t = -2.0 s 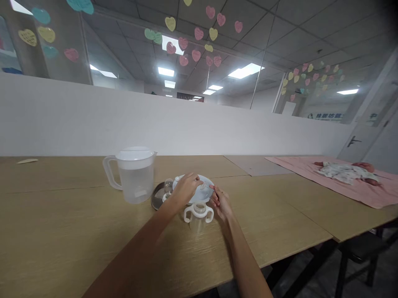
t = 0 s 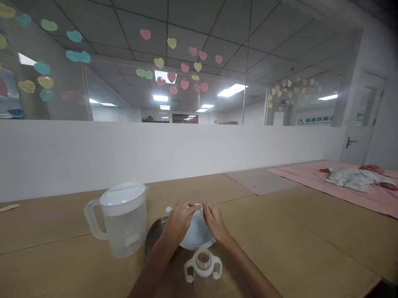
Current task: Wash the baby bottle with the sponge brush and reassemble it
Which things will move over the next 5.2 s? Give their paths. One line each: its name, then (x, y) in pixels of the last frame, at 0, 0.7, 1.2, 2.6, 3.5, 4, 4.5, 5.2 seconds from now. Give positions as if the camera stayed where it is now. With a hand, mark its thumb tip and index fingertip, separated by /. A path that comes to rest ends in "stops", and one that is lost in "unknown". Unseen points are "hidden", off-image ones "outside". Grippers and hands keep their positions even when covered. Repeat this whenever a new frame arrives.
bottle straw with round disc and white weight: (190, 207) (187, 207) (190, 206) (195, 226) (208, 226) (209, 253) (206, 265) (206, 265)
thin brush with green handle: (205, 209) (210, 213) (217, 216) (225, 246) stops
left hand: (193, 212)/(203, 210) (189, 212)/(200, 213) (191, 210)/(197, 210) (195, 227)/(200, 229) (210, 226)/(212, 221) (204, 260)/(206, 253) (171, 240)/(174, 235) (163, 242)/(168, 236)
right hand: (203, 204)/(204, 218) (207, 208)/(209, 222) (215, 201)/(220, 214) (228, 205)/(230, 219) (225, 210)/(226, 223) (222, 214)/(222, 226) (220, 216)/(220, 226) (219, 216)/(218, 225)

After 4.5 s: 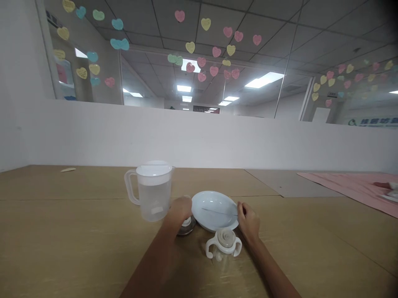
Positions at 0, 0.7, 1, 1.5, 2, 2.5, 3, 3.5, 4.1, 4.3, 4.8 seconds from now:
clear baby bottle with white handles: (223, 248) (223, 248) (223, 248) (223, 248) (223, 248) (223, 248) (218, 238) (215, 240) stops
white screw collar with nipple: (187, 221) (185, 218) (203, 186) (231, 209) (246, 212) (240, 204) (228, 224) (224, 228) (220, 227) stops
left hand: (192, 214)/(193, 211) (184, 214)/(187, 211) (200, 186)/(203, 186) (230, 205)/(232, 210) (236, 227)/(244, 228) (226, 231)/(230, 213) (221, 245)/(213, 218) (218, 246)/(210, 220) (217, 244)/(212, 221) (217, 245)/(213, 223) (218, 247)/(212, 230)
right hand: (240, 203)/(238, 213) (239, 203)/(236, 211) (239, 200)/(239, 199) (225, 210)/(228, 199) (244, 209)/(244, 204) (234, 202)/(240, 198) (226, 227)/(227, 219) (218, 230)/(222, 221) (218, 231)/(217, 210) (224, 230)/(220, 210) (228, 228)/(217, 221)

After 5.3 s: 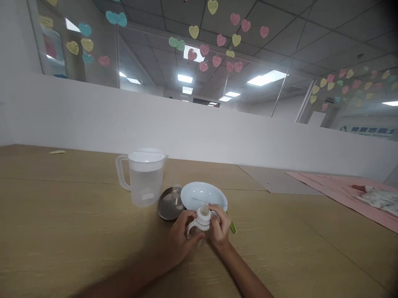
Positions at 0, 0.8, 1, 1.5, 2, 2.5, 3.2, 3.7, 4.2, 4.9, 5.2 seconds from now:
clear dome bottle cap: (177, 195) (177, 195) (177, 195) (177, 195) (177, 195) (177, 195) (188, 195) (202, 194) (205, 207) stops
left hand: (203, 234)/(197, 221) (203, 232)/(199, 215) (202, 233)/(199, 209) (199, 232)/(194, 208) (201, 232)/(193, 207) (189, 215)/(185, 199) unknown
right hand: (212, 215)/(204, 213) (207, 224)/(205, 214) (205, 222)/(207, 203) (197, 218)/(203, 214) (198, 217)/(196, 211) (198, 217)/(199, 213) (197, 216)/(199, 213) (197, 218)/(212, 195) (197, 220)/(210, 196) (197, 219)/(207, 200) (197, 218)/(207, 200)

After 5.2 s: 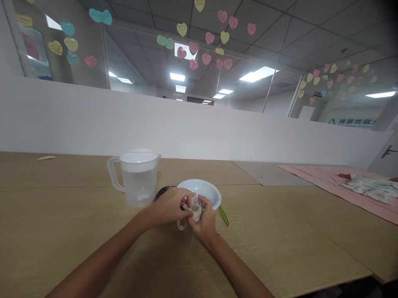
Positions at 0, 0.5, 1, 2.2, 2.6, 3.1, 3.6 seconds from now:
clear dome bottle cap: (195, 204) (194, 205) (196, 206) (209, 205) (211, 206) (202, 200) (201, 202)
left hand: (189, 211)/(190, 209) (190, 212)/(190, 213) (192, 215)/(187, 214) (198, 241)/(196, 210) (199, 239)/(196, 209) (197, 232)/(191, 206) (195, 231)/(189, 205)
right hand: (189, 213)/(199, 196) (189, 213)/(195, 197) (190, 214)/(197, 197) (201, 213)/(215, 200) (207, 211)/(218, 204) (205, 207)/(197, 196) (201, 202)/(194, 203)

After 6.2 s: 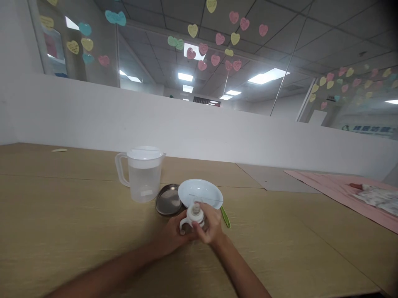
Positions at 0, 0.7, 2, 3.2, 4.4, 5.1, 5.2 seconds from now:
bottle straw with round disc and white weight: hidden hidden hidden (198, 186) (194, 197) stops
white screw collar with nipple: (196, 213) (205, 205) (192, 189) (206, 184) (215, 190) (212, 193) (211, 197)
left hand: (199, 235)/(198, 216) (198, 238)/(199, 212) (197, 239)/(197, 213) (210, 186)/(209, 180) (189, 195)/(194, 192) (145, 148)/(125, 137) (146, 150)/(121, 139)
right hand: (196, 222)/(196, 204) (201, 212)/(207, 199) (190, 195)/(191, 186) (207, 191)/(204, 179) (210, 190)/(214, 188) (217, 197)/(212, 188) (217, 197)/(210, 192)

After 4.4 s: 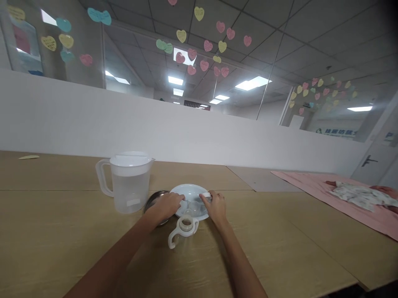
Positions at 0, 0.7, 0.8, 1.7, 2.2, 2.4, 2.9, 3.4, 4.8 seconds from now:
translucent plastic pitcher with lid: (131, 183) (131, 183) (131, 183) (145, 178) (154, 175) (155, 175) (154, 174) (153, 174) (135, 185)
white screw collar with nipple: (206, 196) (204, 198) (202, 203) (195, 205) stops
left hand: (179, 203)/(184, 199) (130, 155)/(107, 143) (132, 157)/(103, 145) unknown
right hand: (201, 196)/(205, 194) (208, 203)/(203, 194) (208, 203)/(202, 198) (206, 200)/(203, 201) (206, 201)/(202, 202) (206, 201)/(202, 202) (207, 200)/(205, 193) stops

